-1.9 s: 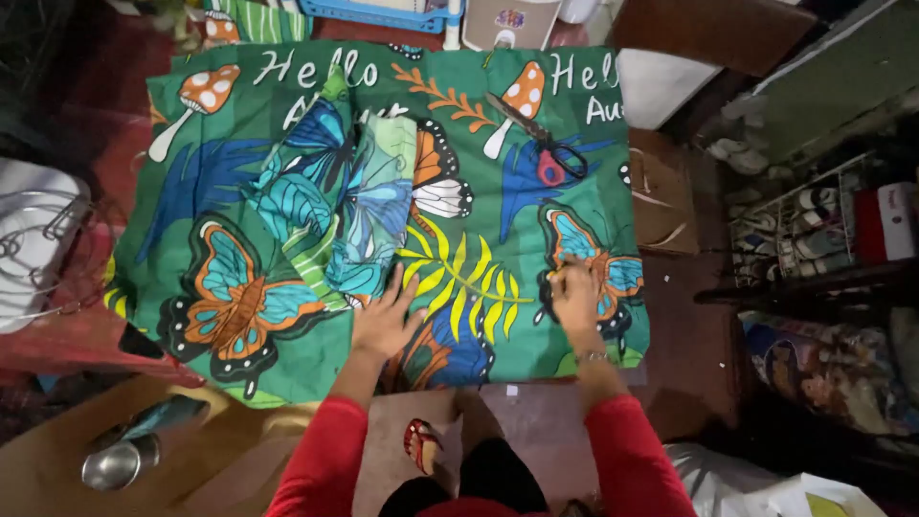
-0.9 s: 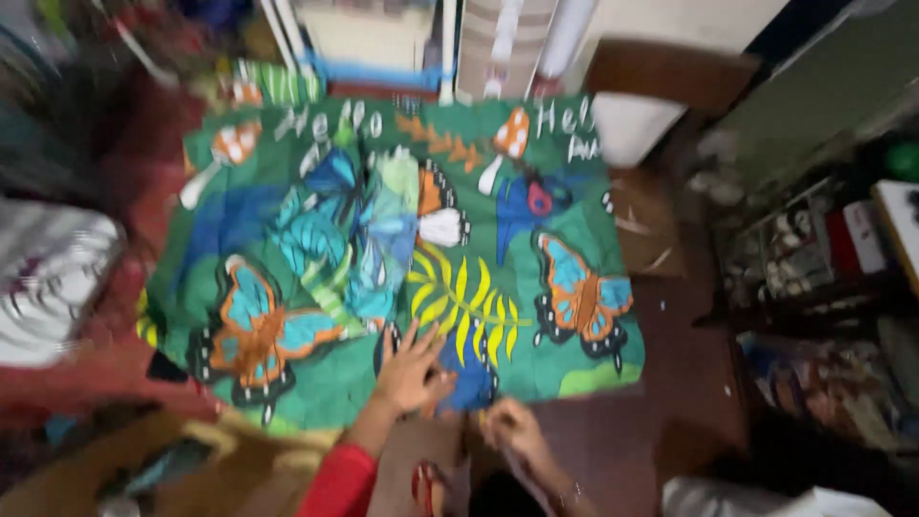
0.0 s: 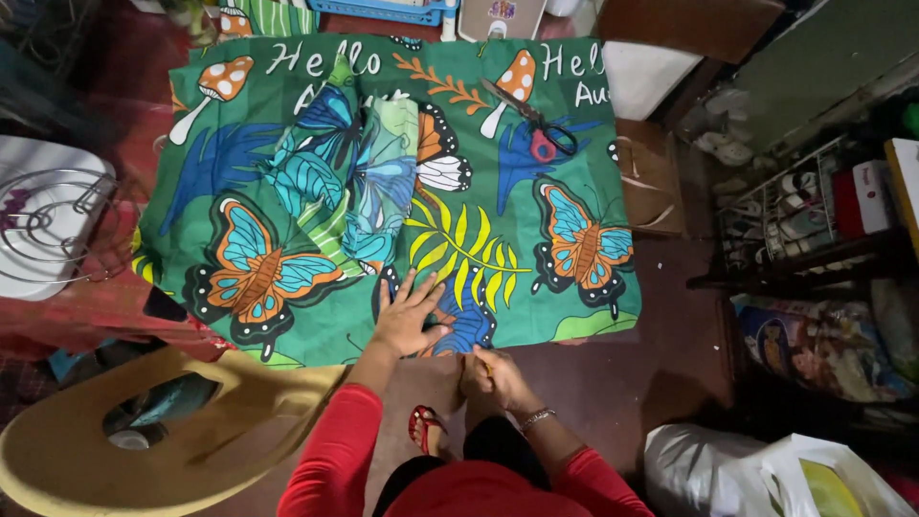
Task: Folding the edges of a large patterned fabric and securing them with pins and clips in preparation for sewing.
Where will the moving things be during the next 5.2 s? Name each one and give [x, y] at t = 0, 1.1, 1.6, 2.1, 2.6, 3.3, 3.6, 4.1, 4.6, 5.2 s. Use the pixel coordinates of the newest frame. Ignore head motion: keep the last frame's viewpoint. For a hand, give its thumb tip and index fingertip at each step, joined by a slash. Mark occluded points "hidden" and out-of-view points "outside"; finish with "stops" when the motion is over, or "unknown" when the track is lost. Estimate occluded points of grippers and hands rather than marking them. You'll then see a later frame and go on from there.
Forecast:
small yellow tailor's chalk: [484, 369] [485, 369] [487, 382] [472, 318] [462, 296] [471, 324] [470, 324] [470, 324] [469, 324] hidden
right hand: [475, 340]/[481, 370] [468, 340]/[478, 367] [487, 388]/[477, 378] [468, 326]/[467, 306] [457, 285]/[456, 285] [469, 318]/[467, 318] [460, 299]/[457, 300] [465, 311]/[463, 313] [465, 322]/[467, 311] [460, 248]/[455, 249]

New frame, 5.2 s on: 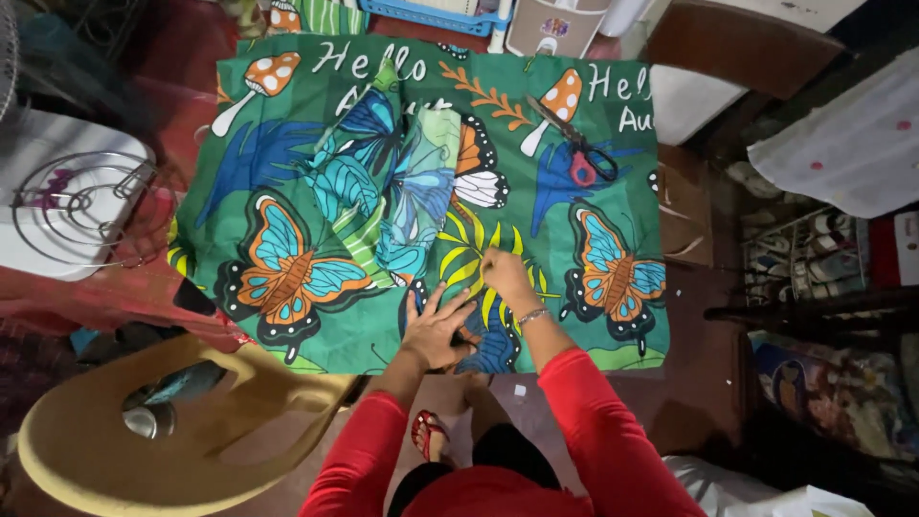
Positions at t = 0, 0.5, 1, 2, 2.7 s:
left hand: [473, 351]/[475, 304] [474, 350]/[474, 304] [475, 349]/[476, 303] [447, 342]/[434, 332] [404, 225]/[404, 224]
right hand: [487, 264]/[481, 265] [487, 355]/[481, 357] [489, 379]/[485, 382] [577, 273]/[579, 268] [504, 272]/[494, 266]

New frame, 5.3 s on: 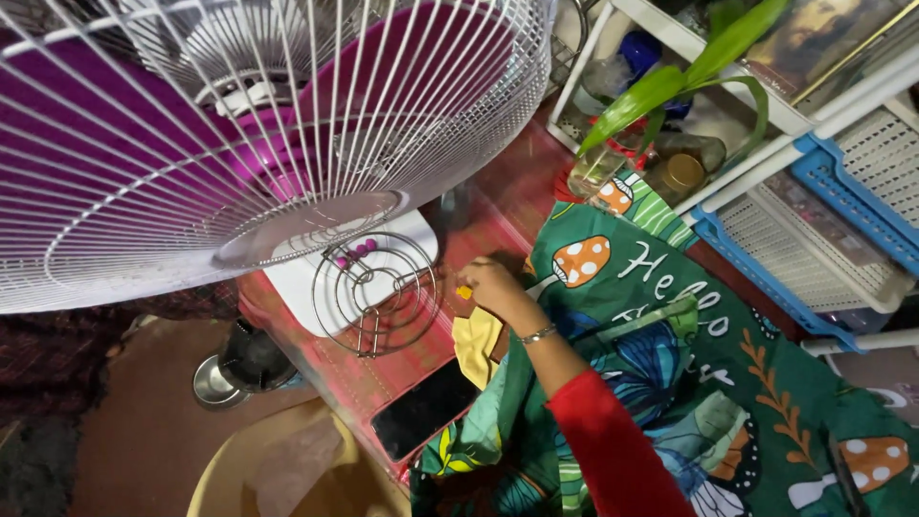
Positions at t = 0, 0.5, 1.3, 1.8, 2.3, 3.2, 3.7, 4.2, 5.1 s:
large green butterfly-print fabric: hidden [673, 480] [645, 479] [630, 481] [620, 461] stops
small blue-butterfly fabric piece: [653, 416] [653, 416] [653, 416] [653, 416] [653, 416] [653, 416] [653, 416] [653, 416] [610, 423]
scissors with red and black handles: [847, 481] [847, 481] [847, 481] [847, 481] [847, 481] [834, 493] [872, 489] outside outside
right hand: [470, 282]/[461, 281] [601, 405]/[593, 394] outside outside outside [812, 490]/[845, 493] [860, 478]/[881, 453] [758, 376]/[761, 370] outside

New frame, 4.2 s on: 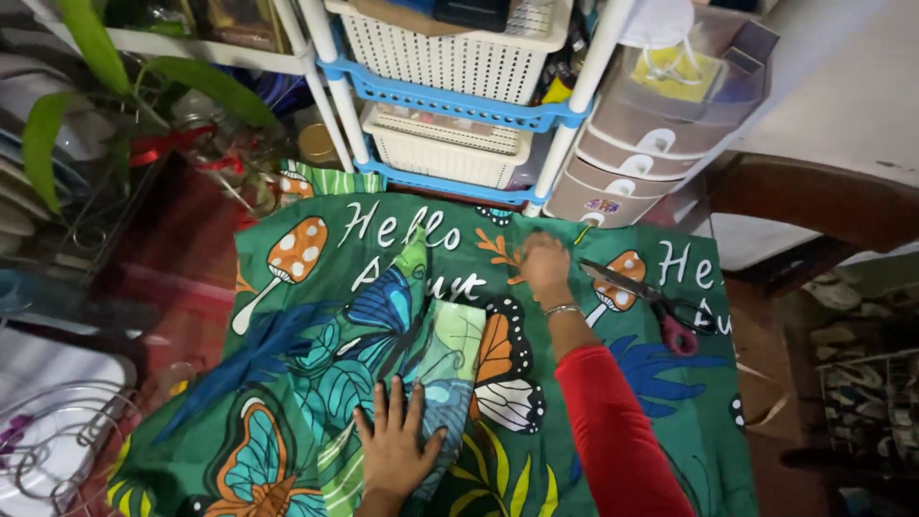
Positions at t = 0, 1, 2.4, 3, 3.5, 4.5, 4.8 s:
small blue-butterfly fabric piece: [391, 381] [379, 402] [445, 428] [523, 460] [522, 476] [531, 469] [532, 478]
left hand: [445, 429]/[418, 381] [362, 445]/[313, 440] [351, 341]/[347, 319] outside outside outside outside
right hand: [528, 257]/[527, 251] outside [573, 456]/[570, 454] outside [742, 471]/[741, 485] outside outside

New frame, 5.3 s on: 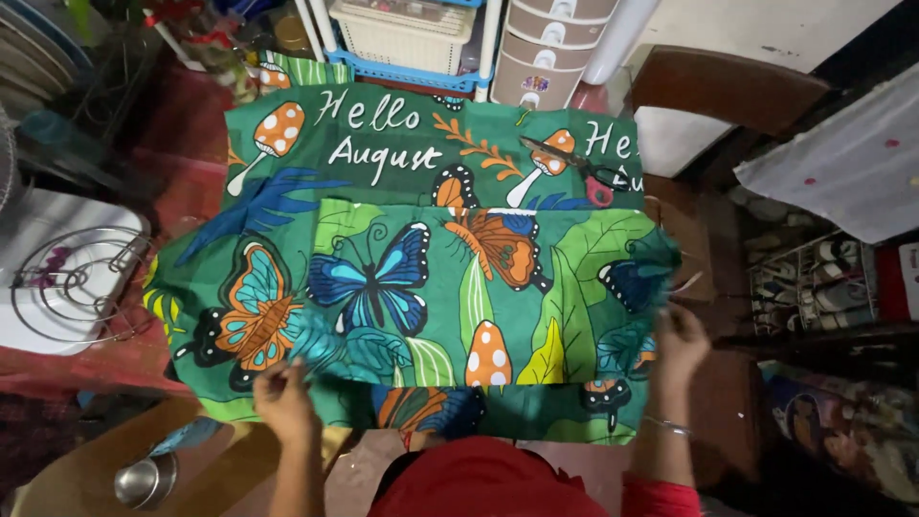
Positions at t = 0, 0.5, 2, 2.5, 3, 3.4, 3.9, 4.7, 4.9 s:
small blue-butterfly fabric piece: [481, 294] [474, 282] [484, 284] [483, 282] [483, 281] [484, 281] [478, 280] [513, 206] [519, 189]
left hand: [296, 360]/[285, 364] [464, 312]/[461, 311] [486, 338]/[501, 320] [487, 340]/[496, 322] [486, 331]/[495, 318] [485, 333]/[493, 320] [493, 347]/[502, 342] [492, 365]/[497, 351] [471, 348]/[467, 334]
right hand: [658, 313]/[660, 305] [495, 313]/[493, 303] [494, 321]/[501, 305] [498, 322]/[500, 305] [501, 321]/[504, 303] [501, 321]/[505, 304] [507, 287]/[505, 278] [608, 83]/[591, 69] [648, 46]/[627, 24]

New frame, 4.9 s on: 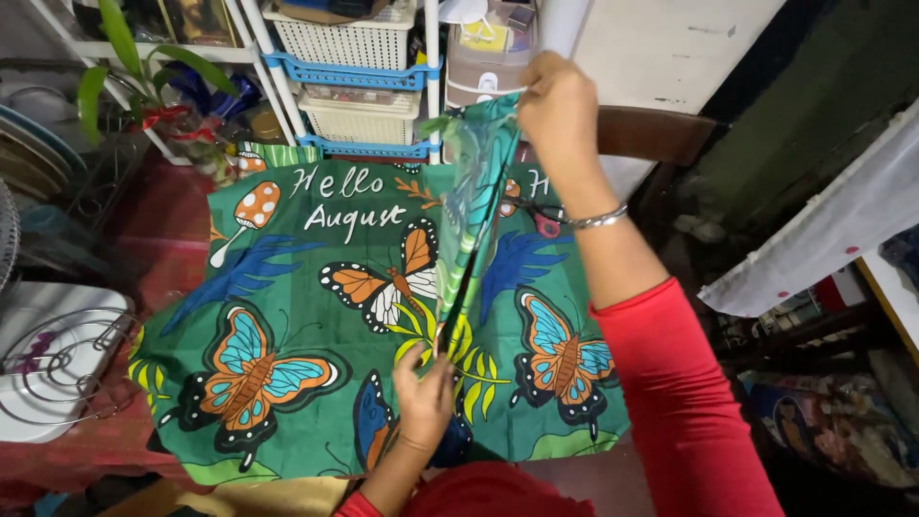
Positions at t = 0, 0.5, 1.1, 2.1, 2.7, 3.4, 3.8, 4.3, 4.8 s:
small blue-butterfly fabric piece: [467, 215] [490, 223] [475, 263] [469, 346] [471, 351] [465, 335] [461, 351] [464, 350] [457, 357]
left hand: [447, 365]/[443, 353] [427, 355]/[419, 351] [363, 367]/[374, 354] [414, 440]/[414, 420] [432, 445]/[428, 395] [440, 393]/[428, 350] [441, 388]/[428, 353] [441, 383]/[430, 351] [454, 351]/[448, 319]
right hand: [542, 98]/[523, 85] [578, 69]/[559, 55] [614, 281]/[626, 284] [577, 419]/[578, 414] [564, 325]/[565, 318] [511, 313]/[504, 304] [525, 295]/[526, 302] [545, 287]/[557, 265] [538, 323]/[544, 318]

